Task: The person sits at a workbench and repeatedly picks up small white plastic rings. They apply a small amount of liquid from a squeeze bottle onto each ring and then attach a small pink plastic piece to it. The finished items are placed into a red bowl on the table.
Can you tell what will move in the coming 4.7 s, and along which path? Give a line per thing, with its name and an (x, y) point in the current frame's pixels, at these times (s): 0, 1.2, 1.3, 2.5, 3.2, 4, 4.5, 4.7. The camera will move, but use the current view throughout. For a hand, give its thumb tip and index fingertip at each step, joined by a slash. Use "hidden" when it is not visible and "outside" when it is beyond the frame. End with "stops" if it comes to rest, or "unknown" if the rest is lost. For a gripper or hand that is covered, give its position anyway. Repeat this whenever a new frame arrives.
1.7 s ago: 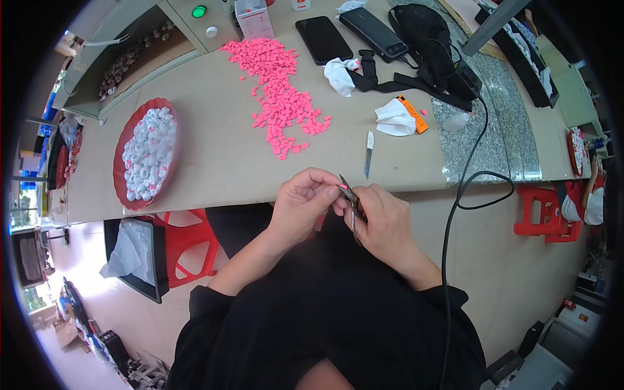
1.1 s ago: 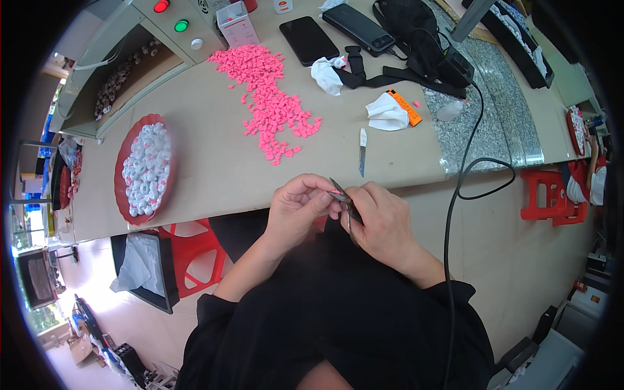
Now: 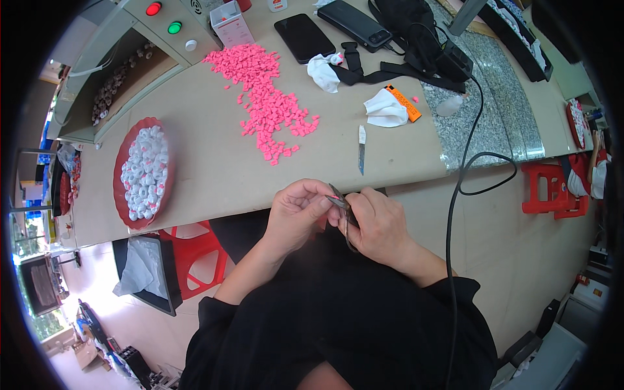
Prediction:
metal scissors: (345, 208) (339, 201) (339, 201) (419, 116) hidden hidden (418, 97) (418, 97)
small pink plastic piece: (333, 198) (325, 191) (325, 192) (320, 162) hidden hidden hidden hidden
bunch of white plastic rings: hidden hidden hidden hidden (161, 34) (161, 34) (180, 29) (175, 36)
left hand: (327, 199)/(331, 195) (320, 192)/(324, 190) (321, 192)/(324, 190) (318, 166)/(318, 164) (315, 136)/(308, 131) (157, 50)/(153, 55) (185, 17)/(181, 17) (187, 16)/(185, 16)
right hand: (343, 216)/(353, 206) (341, 206)/(345, 193) (342, 206)/(345, 193) (413, 129)/(424, 114) (408, 90)/(409, 82) (386, 142)/(387, 135) (382, 145)/(384, 141) (384, 151)/(387, 150)

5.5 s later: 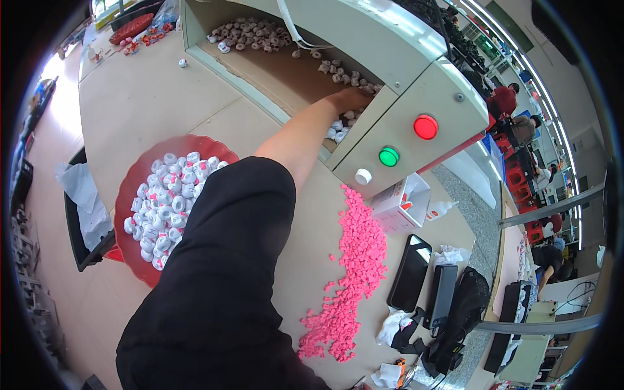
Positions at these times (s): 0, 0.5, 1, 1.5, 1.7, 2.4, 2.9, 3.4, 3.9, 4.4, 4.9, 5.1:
bunch of white plastic rings: (344, 125) (319, 162) (321, 229) (325, 218) (324, 228) (328, 278) (320, 292) stops
translucent squeeze bottle: (420, 383) (420, 383) (420, 383) (420, 383) (420, 383) (426, 374) (388, 377) (364, 365) (345, 380) (335, 384) stops
white plastic ring: hidden hidden hidden (275, 229) (275, 229) (275, 229) (291, 302) (294, 323) (300, 329) stops
left hand: (373, 103)/(375, 100) (342, 126)/(342, 124) (345, 181)/(339, 178) (331, 177)/(324, 165) (349, 193)/(346, 180) (332, 242)/(331, 231) (294, 328)/(292, 315) (292, 351)/(301, 337) (298, 356)/(307, 341) stops
right hand: (352, 383)/(351, 383) (355, 382)/(364, 379) (354, 379)/(363, 375) (366, 384)/(371, 380) (401, 385)/(406, 380) (421, 371)/(434, 370) (389, 384)/(398, 368) (368, 371)/(370, 354) (341, 382)/(351, 369) (327, 386)/(343, 376) stops

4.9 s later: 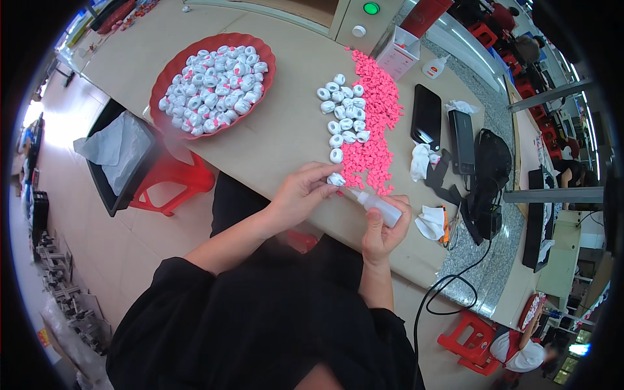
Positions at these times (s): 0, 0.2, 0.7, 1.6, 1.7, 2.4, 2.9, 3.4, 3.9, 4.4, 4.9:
translucent squeeze bottle: (380, 209) (380, 208) (380, 207) (379, 208) (378, 208) (379, 209) (378, 211) (381, 211) (398, 204) (398, 208) (356, 181)
white plastic ring: (336, 180) (336, 180) (337, 181) (337, 181) (337, 181) (336, 181) (336, 180) (335, 180) (323, 166) (322, 170) (301, 159)
left hand: (333, 188)/(343, 167) (333, 188)/(343, 167) (334, 188)/(344, 166) (334, 190)/(343, 170) (334, 190)/(343, 171) (335, 189)/(342, 172) (334, 189)/(342, 171) (333, 187)/(341, 172) (324, 175)/(329, 157) (323, 179)/(327, 160) (312, 173)/(315, 155)
right hand: (372, 209)/(384, 199) (371, 207)/(384, 199) (370, 207)/(384, 199) (367, 208)/(383, 199) (366, 207)/(383, 200) (367, 207)/(383, 200) (367, 209)/(382, 201) (376, 209)/(389, 202) (391, 207)/(406, 192) (386, 200)/(387, 190) (356, 187)/(353, 181)

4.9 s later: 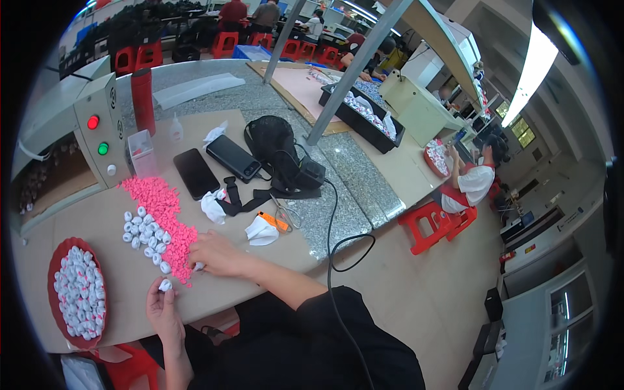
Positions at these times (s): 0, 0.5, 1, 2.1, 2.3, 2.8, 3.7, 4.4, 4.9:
translucent squeeze bottle: (198, 266) (205, 263) (214, 256) (211, 280) (211, 281) (207, 276) (223, 266) (226, 267) (234, 274)
white plastic ring: (166, 286) (169, 283) (169, 284) (170, 284) (170, 284) (174, 282) (182, 280) (191, 282) (201, 280)
small pink plastic piece: hidden hidden hidden hidden hidden hidden hidden (201, 271) (211, 280)
right hand: (203, 269)/(197, 268) (196, 268)/(195, 263) (196, 262)/(195, 266) (215, 283)/(209, 275) (215, 283)/(209, 277) (212, 279)/(207, 270) (207, 271)/(206, 265) (207, 273)/(205, 269) (213, 283)/(214, 274)

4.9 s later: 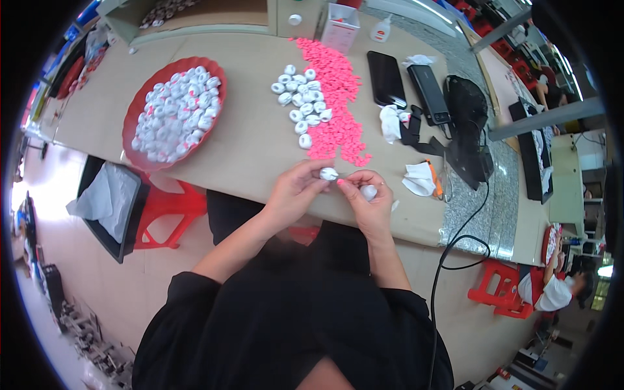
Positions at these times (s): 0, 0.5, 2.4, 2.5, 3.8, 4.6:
translucent squeeze bottle: (369, 192) (364, 189) (361, 177) (361, 177) (349, 195) (352, 190)
small pink plastic piece: (340, 181) (335, 182) (336, 169) (336, 169) (328, 178) (330, 174)
right hand: (341, 186)/(348, 178) (338, 184)/(344, 176) (338, 172)/(335, 170) (338, 172)/(335, 170) (333, 183)/(334, 175) (334, 180)/(334, 172)

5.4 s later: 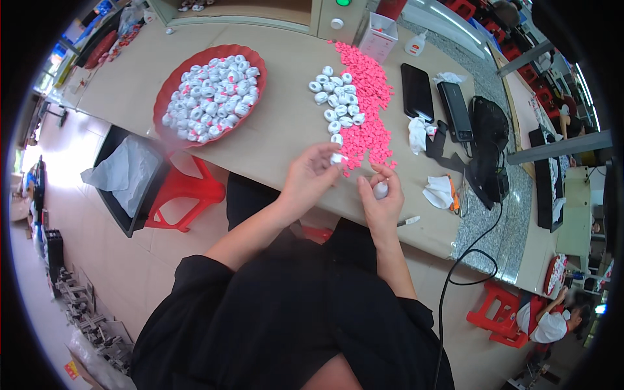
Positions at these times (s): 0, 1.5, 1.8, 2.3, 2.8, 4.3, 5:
translucent squeeze bottle: (380, 190) (392, 179) (389, 180) (388, 180) (387, 179) (386, 179) (411, 172)
white plastic ring: (336, 140) (344, 160) (344, 160) (345, 160) (345, 160) (343, 159) (337, 152)
left hand: (337, 161)/(336, 146) (343, 167)/(349, 152) (343, 167)/(349, 153) (343, 168)/(350, 153) (343, 168)/(349, 153) (343, 166)/(347, 153) (338, 161)/(340, 146)
right hand: (365, 181)/(372, 171) (385, 178)/(396, 171) (381, 181)/(395, 173) (378, 181)/(392, 173) (377, 180)/(391, 171) (374, 178)/(390, 171) (402, 171)/(415, 163)

